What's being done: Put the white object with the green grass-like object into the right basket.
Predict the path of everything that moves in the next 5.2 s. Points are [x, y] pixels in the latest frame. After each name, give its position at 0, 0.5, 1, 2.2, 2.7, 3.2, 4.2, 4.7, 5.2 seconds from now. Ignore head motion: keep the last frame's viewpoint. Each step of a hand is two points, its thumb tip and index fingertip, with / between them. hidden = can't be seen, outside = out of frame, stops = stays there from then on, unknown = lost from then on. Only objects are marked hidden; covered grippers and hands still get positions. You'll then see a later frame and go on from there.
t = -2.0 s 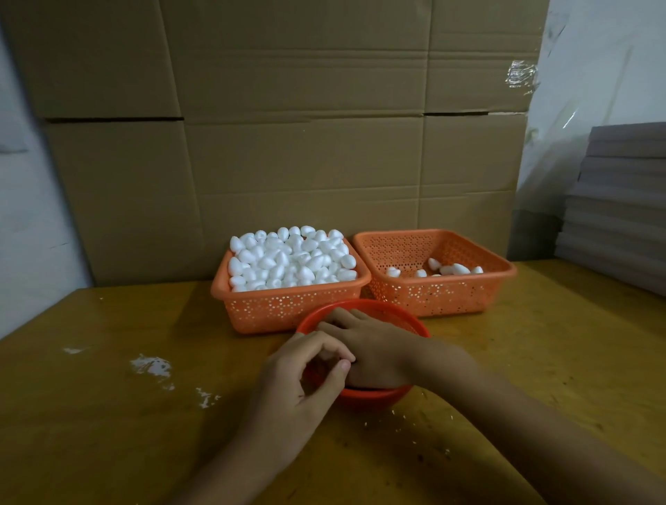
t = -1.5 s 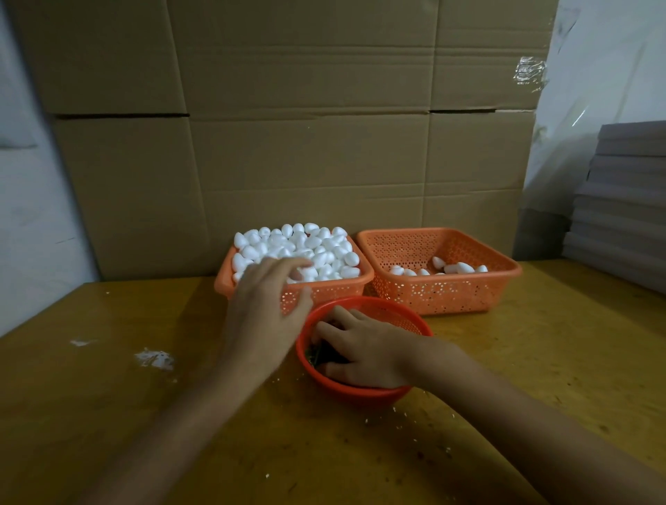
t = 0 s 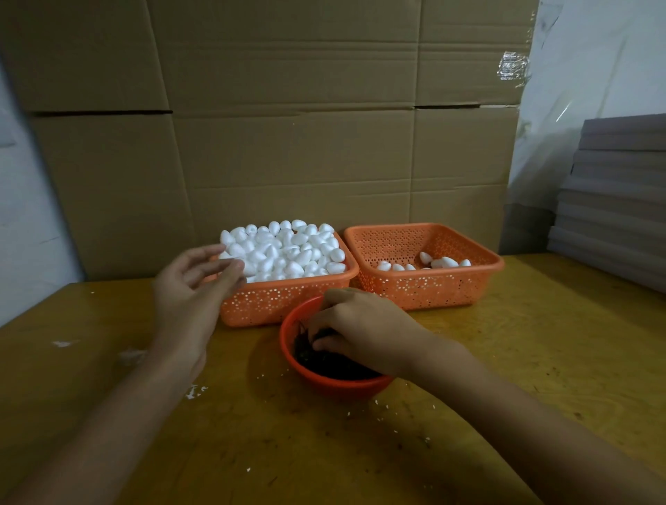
white foam egg: hidden [298, 328] [287, 325] [294, 328] [294, 327] [290, 322] [307, 348] [312, 354] [314, 353]
short green stem: hidden hidden hidden [345, 306] [357, 303] [340, 333] hidden hidden hidden
left hand: [242, 264]/[225, 249] [295, 325]/[295, 308] [282, 323]/[278, 308] [297, 340]/[292, 312] [300, 343]/[292, 309] [297, 337]/[291, 301] [316, 367]/[299, 295] [320, 371]/[309, 310] [320, 370]/[312, 302]
right hand: [316, 342]/[309, 332] [343, 325]/[327, 307] [345, 326]/[328, 313] [361, 309]/[351, 305] [360, 310]/[359, 309] [348, 335]/[343, 329] [345, 339]/[338, 331] stops

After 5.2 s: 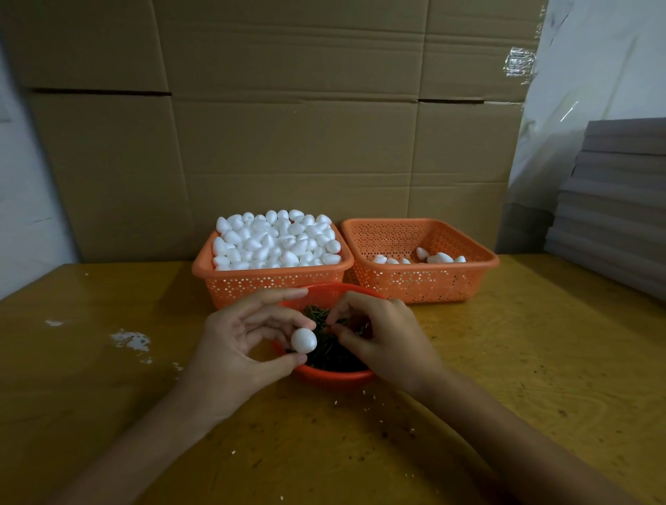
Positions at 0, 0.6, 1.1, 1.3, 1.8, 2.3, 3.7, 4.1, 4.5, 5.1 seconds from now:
white foam egg: [304, 340] [306, 339] [296, 326] [291, 320] [286, 311] [279, 308] [301, 326] [304, 328] [307, 331] [310, 336]
left hand: [308, 357]/[303, 290] [316, 357]/[311, 319] [305, 349]/[296, 289] [298, 340]/[292, 288] [294, 327]/[286, 293] [282, 325]/[271, 294] [309, 342]/[298, 306] [310, 343]/[303, 309] [314, 346]/[306, 312] [315, 351]/[308, 304]
right hand: [335, 329]/[329, 322] [336, 328]/[329, 322] [336, 330]/[329, 322] [335, 328]/[328, 321] [338, 323]/[328, 316] [334, 312]/[334, 308] [308, 345]/[329, 316] [306, 349]/[328, 322] [309, 351]/[331, 324] [315, 350]/[329, 321]

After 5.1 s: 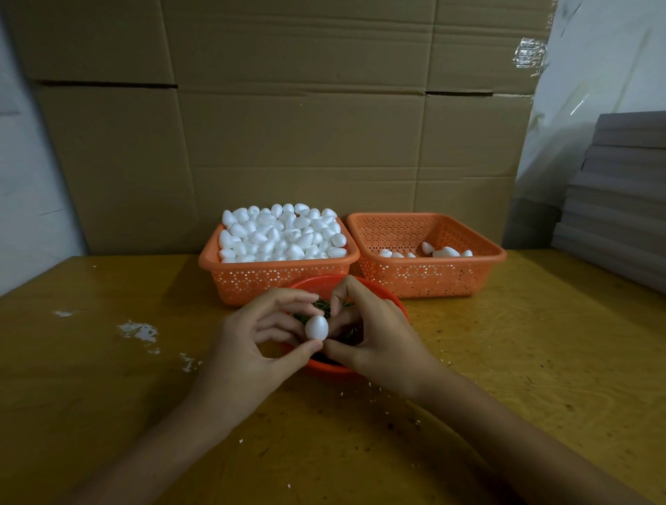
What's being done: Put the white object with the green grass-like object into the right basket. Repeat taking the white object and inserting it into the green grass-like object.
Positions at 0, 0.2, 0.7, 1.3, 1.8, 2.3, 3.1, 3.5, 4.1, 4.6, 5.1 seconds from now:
white foam egg: [316, 328] [319, 332] [311, 321] [307, 318] [364, 256] [444, 247] hidden hidden hidden hidden hidden
short green stem: hidden hidden hidden hidden [362, 274] [455, 250] hidden hidden hidden hidden hidden
left hand: [322, 342]/[315, 296] [326, 348]/[317, 298] [318, 337]/[314, 292] [312, 331]/[309, 297] [311, 330]/[306, 290] [341, 373]/[336, 353] [334, 372]/[330, 365] [337, 371]/[321, 359] [306, 245]/[311, 254] [286, 227]/[293, 222] [289, 232]/[293, 216]
right hand: [321, 342]/[335, 313] [321, 343]/[334, 314] [315, 342]/[335, 313] [312, 336]/[334, 316] [363, 279]/[378, 271] [457, 250]/[458, 248] [329, 320]/[320, 317] [321, 332]/[315, 341] [322, 336]/[309, 332] stops

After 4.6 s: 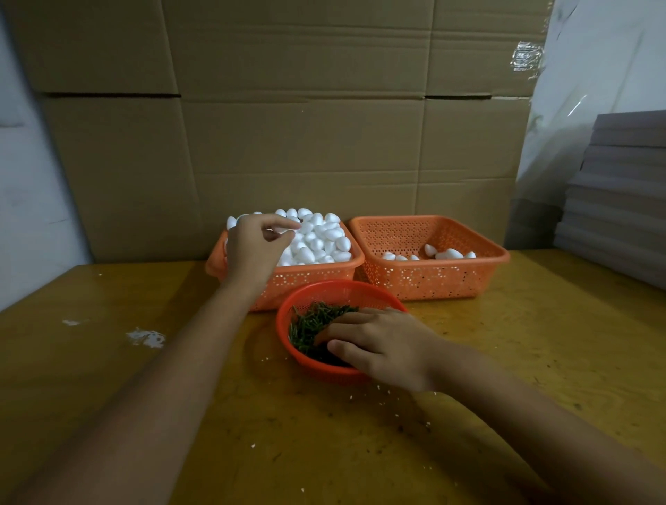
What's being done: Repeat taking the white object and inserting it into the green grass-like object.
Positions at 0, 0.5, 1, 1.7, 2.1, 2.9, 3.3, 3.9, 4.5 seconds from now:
white foam egg: hidden [292, 236] [320, 261] [323, 275] [319, 276] [314, 283] [318, 285] [322, 278] [327, 280]
left hand: [291, 232]/[298, 228] [295, 238]/[298, 222] [323, 263]/[335, 237] [330, 280]/[329, 268] [319, 281]/[318, 256] [311, 296]/[316, 286] [316, 300]/[325, 284] [317, 280]/[327, 262] [325, 283]/[332, 265]
right hand: [332, 340]/[317, 335] [331, 343]/[317, 335] [331, 343]/[317, 335] [334, 355]/[325, 348] stops

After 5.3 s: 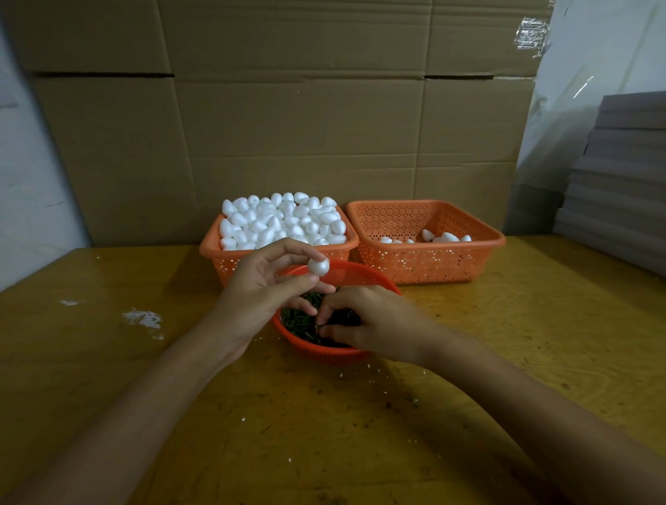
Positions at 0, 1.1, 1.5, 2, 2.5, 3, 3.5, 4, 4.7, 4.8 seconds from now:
white foam egg: [318, 266] [320, 269] [319, 268] [309, 259] [305, 259] [310, 263] [315, 267] [319, 270] [329, 277] [330, 278]
short green stem: hidden hidden hidden [317, 291] [327, 267] [328, 273] [331, 275] [334, 278] hidden hidden
left hand: [320, 276]/[323, 264] [325, 278]/[331, 257] [322, 274]/[325, 256] [304, 262]/[306, 251] [299, 257]/[308, 247] [304, 261]/[313, 251] [307, 269]/[316, 256] [316, 271]/[323, 258] [326, 281]/[334, 263] [326, 282]/[334, 264]
right hand: [324, 329]/[318, 325] [324, 330]/[316, 327] [322, 328]/[314, 319] [328, 293]/[324, 295] [338, 274]/[339, 268] [335, 277]/[341, 272] [337, 279]/[350, 274] [334, 284]/[350, 278] [326, 296]/[347, 286] [326, 298]/[347, 287]

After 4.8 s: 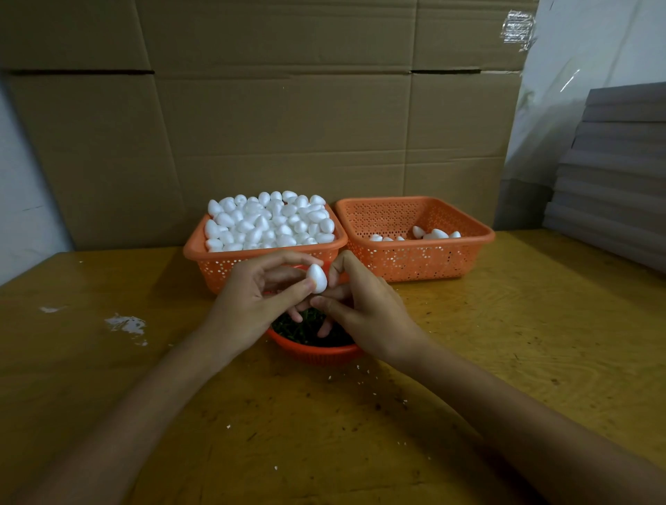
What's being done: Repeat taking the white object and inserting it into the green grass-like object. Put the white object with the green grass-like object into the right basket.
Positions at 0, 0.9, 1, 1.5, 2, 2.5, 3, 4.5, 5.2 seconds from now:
white foam egg: [316, 278] [343, 243] [379, 211] [441, 223] hidden hidden hidden hidden hidden
short green stem: hidden [343, 259] [378, 228] hidden hidden hidden hidden hidden hidden
left hand: [312, 283]/[320, 264] [310, 284]/[314, 259] [320, 295]/[327, 300] [318, 297]/[321, 331] [318, 297]/[322, 328] [318, 295]/[305, 331] [308, 274]/[315, 270] [286, 268]/[290, 250] [290, 288]/[292, 263]
right hand: [313, 299]/[334, 287] [340, 264]/[357, 260] [376, 234]/[389, 232] [441, 228]/[451, 227] [400, 225]/[397, 217] [316, 317]/[329, 329] [318, 311]/[334, 323] stops

